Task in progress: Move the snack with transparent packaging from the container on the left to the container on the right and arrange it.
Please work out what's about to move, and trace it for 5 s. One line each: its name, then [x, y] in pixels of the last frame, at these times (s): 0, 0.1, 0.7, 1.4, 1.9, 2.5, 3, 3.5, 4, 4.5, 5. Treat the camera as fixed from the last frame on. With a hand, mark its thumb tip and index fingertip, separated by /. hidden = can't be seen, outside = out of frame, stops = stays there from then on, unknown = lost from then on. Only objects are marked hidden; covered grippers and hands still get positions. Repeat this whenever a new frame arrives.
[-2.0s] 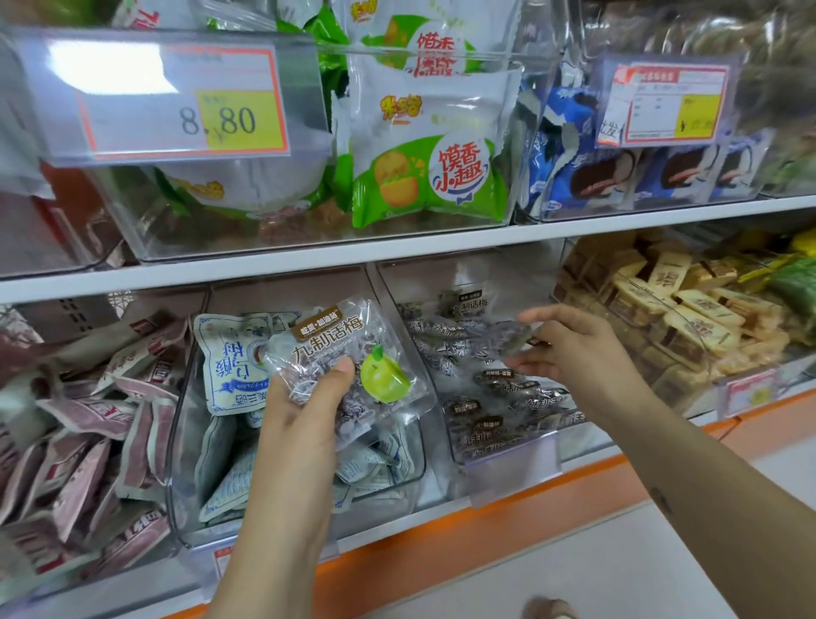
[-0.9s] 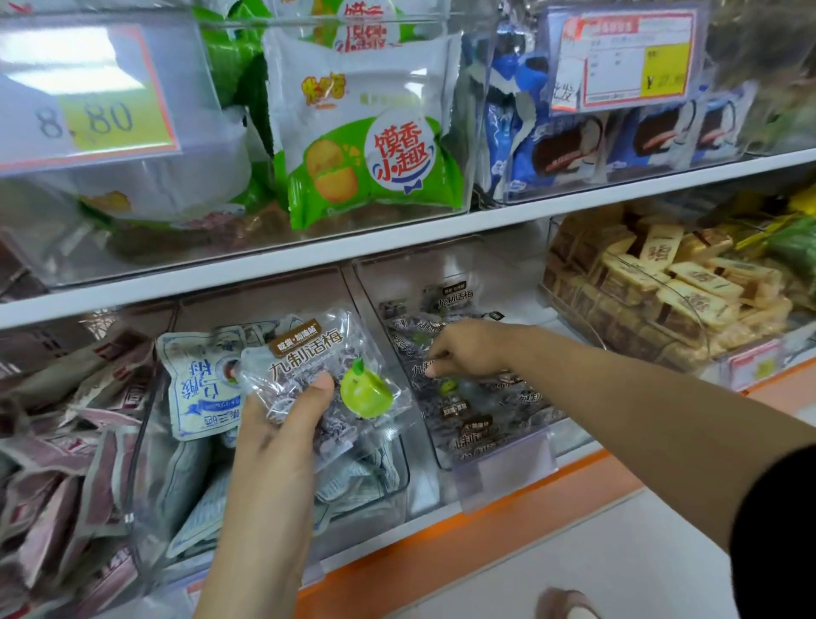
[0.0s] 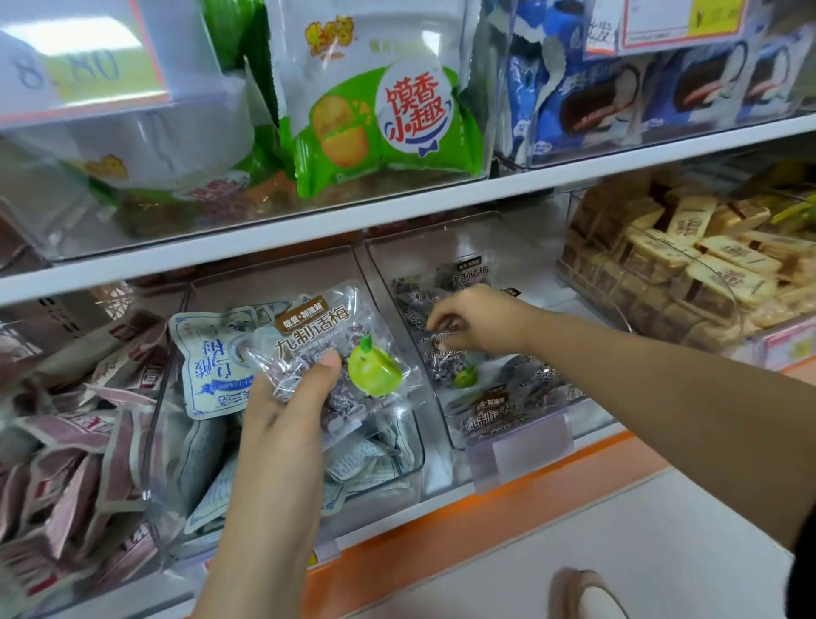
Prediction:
bunch of clear plum snack packets: [331, 357] [336, 356] [320, 362] [326, 359] [315, 358] [446, 408] [667, 464] [714, 288] [687, 271] [682, 284] [684, 279]
left hand: [328, 351]/[254, 343] [332, 348]/[257, 345] [319, 345]/[252, 351] [322, 348]/[284, 337] [310, 340]/[251, 343] [492, 408]/[372, 323] [716, 512]/[669, 353] [524, 281]/[530, 282] [488, 269]/[485, 272] [423, 277]/[443, 278] [509, 315]/[513, 303]
right hand: [436, 347]/[423, 325] [435, 346]/[429, 331] [447, 338]/[439, 340] [473, 341]/[493, 361] [492, 344]/[508, 364] [569, 360]/[533, 351] [676, 507]/[628, 423] [703, 287]/[721, 316] [686, 263]/[691, 273] [681, 271]/[684, 280] [680, 270]/[678, 276]

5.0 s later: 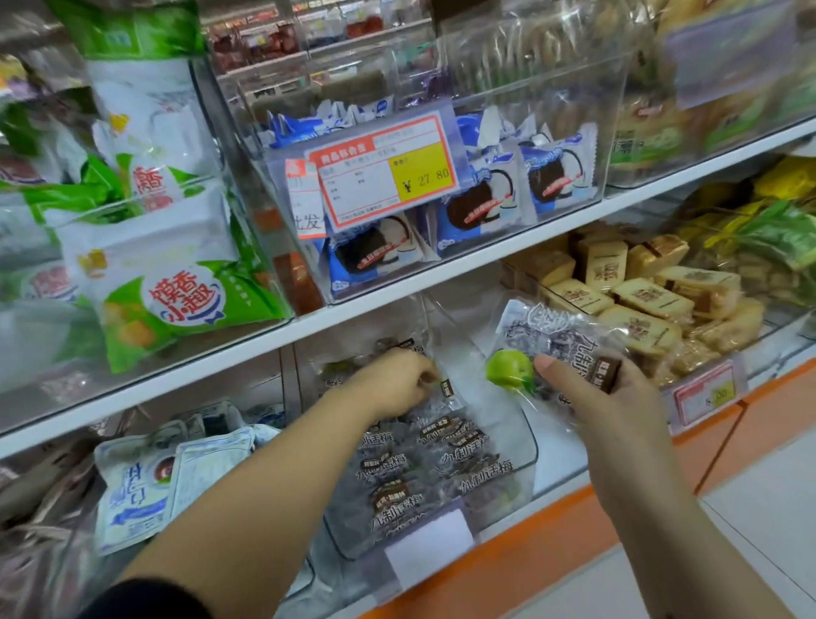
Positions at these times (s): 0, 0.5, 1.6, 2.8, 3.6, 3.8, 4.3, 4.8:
bunch of clear plum snack packets: [552, 355] [552, 355] [505, 433] [597, 354] [565, 350] [568, 349] [562, 350] [560, 352]
clear plum snack packet: [406, 354] [406, 354] [383, 410] [408, 367] [397, 363] [396, 350] [408, 346] [410, 346]
left hand: [430, 390]/[439, 375] [408, 407]/[452, 389] [376, 363]/[368, 360] [426, 354]/[434, 348] [420, 398]/[408, 355] [397, 357]/[388, 318] [401, 349]/[409, 332] [416, 346]/[414, 338]
right hand: [535, 352]/[557, 347] [537, 349]/[556, 350] [499, 453]/[499, 395] [574, 353]/[613, 351] [546, 356]/[569, 363] [549, 354]/[574, 367] [544, 356]/[569, 370] [541, 358]/[560, 360]

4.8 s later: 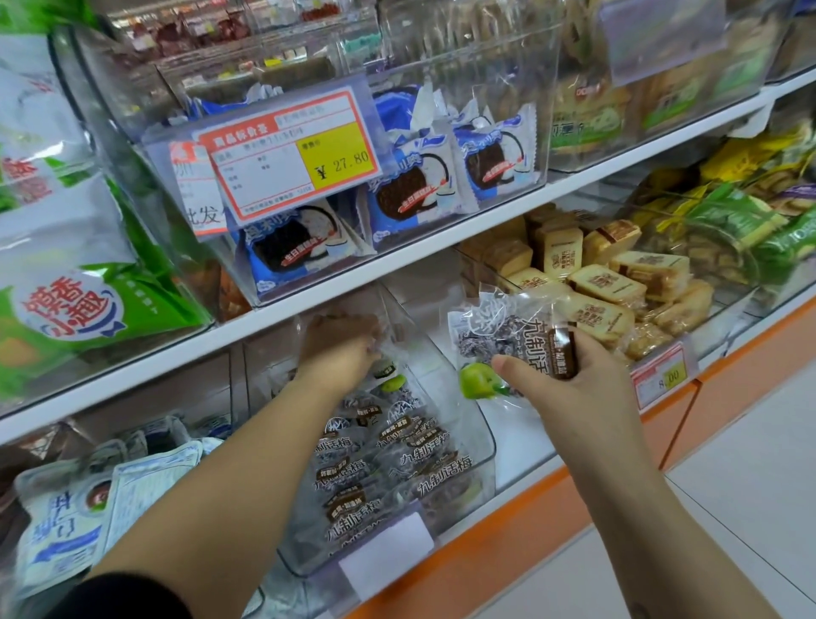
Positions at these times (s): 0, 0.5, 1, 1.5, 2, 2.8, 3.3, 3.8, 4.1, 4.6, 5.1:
bunch of clear plum snack packets: [511, 345] [509, 347] [503, 350] [502, 348] [507, 348] [503, 354] [502, 355] [496, 355] stops
clear plum snack packet: [370, 345] [371, 345] [377, 351] [364, 342] [369, 353] [353, 350] [353, 350] [353, 350] [353, 350] hidden hidden
clear plum snack packet: hidden hidden hidden hidden hidden hidden hidden hidden [387, 390] [382, 377] [377, 368]
left hand: [376, 344]/[374, 336] [359, 340]/[339, 339] [339, 349]/[355, 319] [354, 335]/[347, 325] [359, 355]/[328, 342] [430, 387]/[401, 354] [417, 420]/[401, 372] [415, 421]/[397, 367] [389, 404]/[397, 372] [372, 384]/[365, 350] [363, 375]/[390, 315]
right hand: [493, 352]/[512, 353] [491, 352]/[512, 354] [486, 356]/[508, 357] [486, 353]/[511, 363] [490, 355]/[510, 359] [484, 360]/[505, 361] [485, 361]/[508, 364] [480, 363]/[502, 367] stops

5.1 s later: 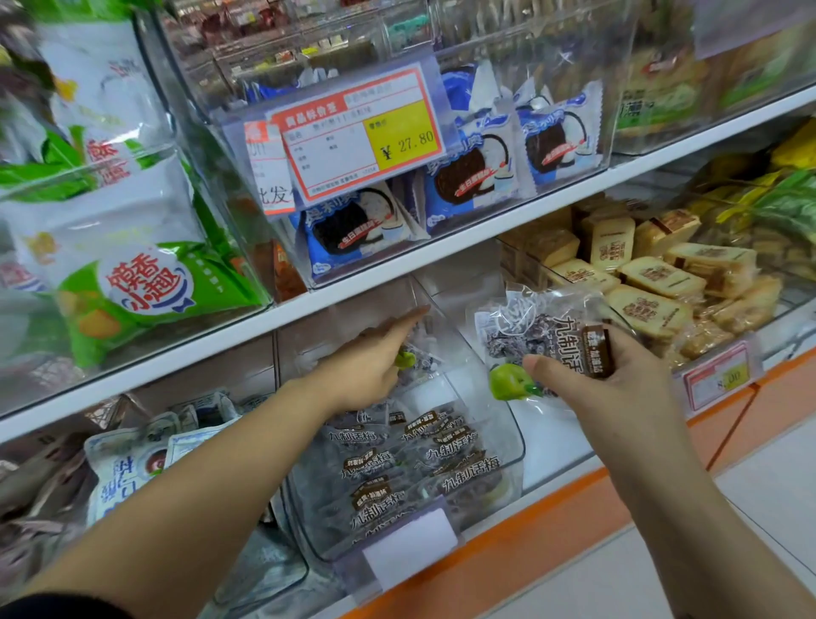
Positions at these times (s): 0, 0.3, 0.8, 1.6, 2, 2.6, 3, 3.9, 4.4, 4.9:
bunch of clear plum snack packets: [542, 343] [542, 343] [543, 344] [538, 346] [539, 347] [449, 356] [405, 394] [407, 382] [390, 384] [368, 387]
clear plum snack packet: [416, 356] [409, 357] [406, 348] [421, 376] [405, 360] [394, 363] [389, 357] [376, 345] stops
clear plum snack packet: hidden hidden hidden hidden hidden hidden hidden hidden [322, 470] [338, 488]
left hand: [401, 362]/[430, 304] [404, 365]/[415, 349] [420, 358]/[376, 333] [430, 359]/[426, 356] [410, 350]/[384, 337] [385, 384]/[371, 351] [374, 364]/[362, 367] [344, 368]/[357, 334] [292, 440]/[272, 402] [302, 485]/[339, 474]
right hand: [524, 352]/[546, 356] [522, 351]/[546, 356] [526, 350]/[558, 362] [520, 353]/[549, 361] [526, 354]/[549, 355] [448, 396]/[442, 341] [426, 410]/[395, 374] [426, 389]/[390, 368] [324, 435]/[338, 346] [356, 479]/[370, 473]

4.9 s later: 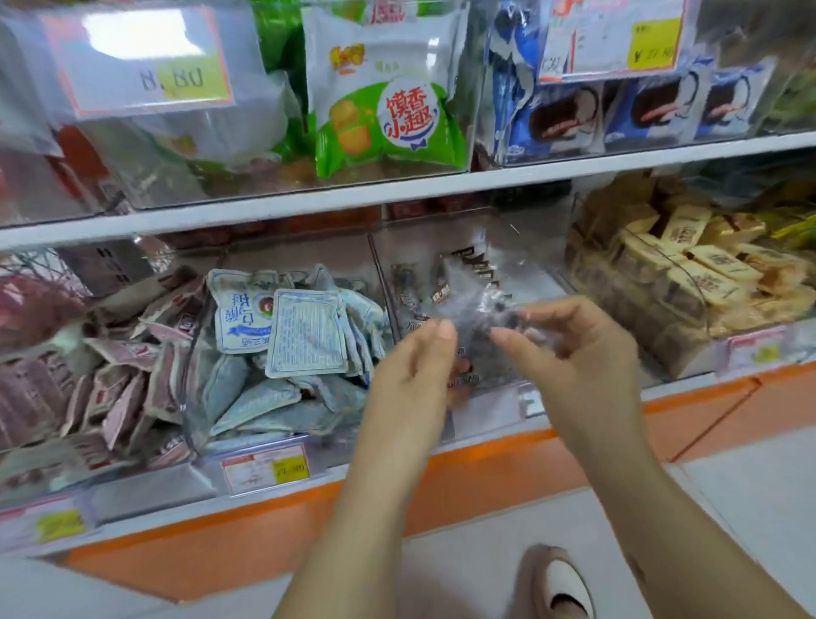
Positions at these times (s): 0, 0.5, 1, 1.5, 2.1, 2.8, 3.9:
clear plum snack packet: [482, 329] [333, 288] [327, 257] [304, 253] [306, 251] [305, 268] [334, 280]
clear plum snack packet: hidden [407, 286] [407, 286] [407, 286] [409, 291] [487, 287] hidden
left hand: [462, 316]/[478, 323] [333, 289]/[295, 280] [332, 259]/[320, 264] [310, 268]/[301, 260] [319, 269]/[310, 261] [332, 282]/[323, 255] [354, 282]/[319, 289]
right hand: [493, 328]/[517, 320] [479, 288]/[471, 282] [438, 325]/[415, 326] [412, 276]/[400, 275] [410, 315]/[408, 293] [506, 254]/[488, 265] [472, 262]/[460, 255]

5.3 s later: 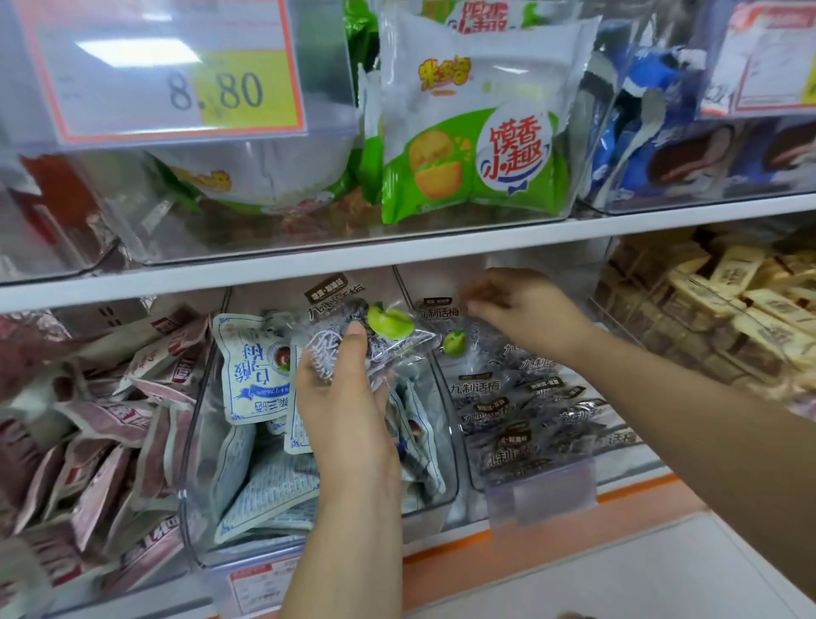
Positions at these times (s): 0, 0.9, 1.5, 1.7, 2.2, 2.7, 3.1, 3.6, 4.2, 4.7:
clear plum snack packet: [357, 332] [513, 320] [466, 342] [463, 353] [463, 353] [463, 353] hidden hidden hidden hidden
clear plum snack packet: [444, 325] [444, 325] [444, 325] [444, 325] [444, 325] [468, 320] [470, 359] [367, 326] [390, 345] [467, 404]
clear plum snack packet: hidden hidden hidden hidden hidden hidden hidden [476, 306] [520, 359] [500, 390]
left hand: [360, 322]/[311, 337] [415, 345]/[414, 329] [428, 347]/[431, 332] [428, 345]/[433, 332] [428, 344]/[432, 331] [407, 324]/[424, 328] [453, 358]/[413, 325] [359, 324]/[314, 316] [357, 343]/[350, 327] [497, 393]/[474, 365]
right hand: [466, 307]/[457, 300] [510, 334]/[525, 293] [445, 372]/[438, 349] [434, 303]/[437, 303] [454, 304]/[440, 295] [501, 322]/[497, 305] [527, 360]/[501, 322] [474, 298]/[469, 290] [575, 380]/[566, 384] [563, 438]/[537, 450]

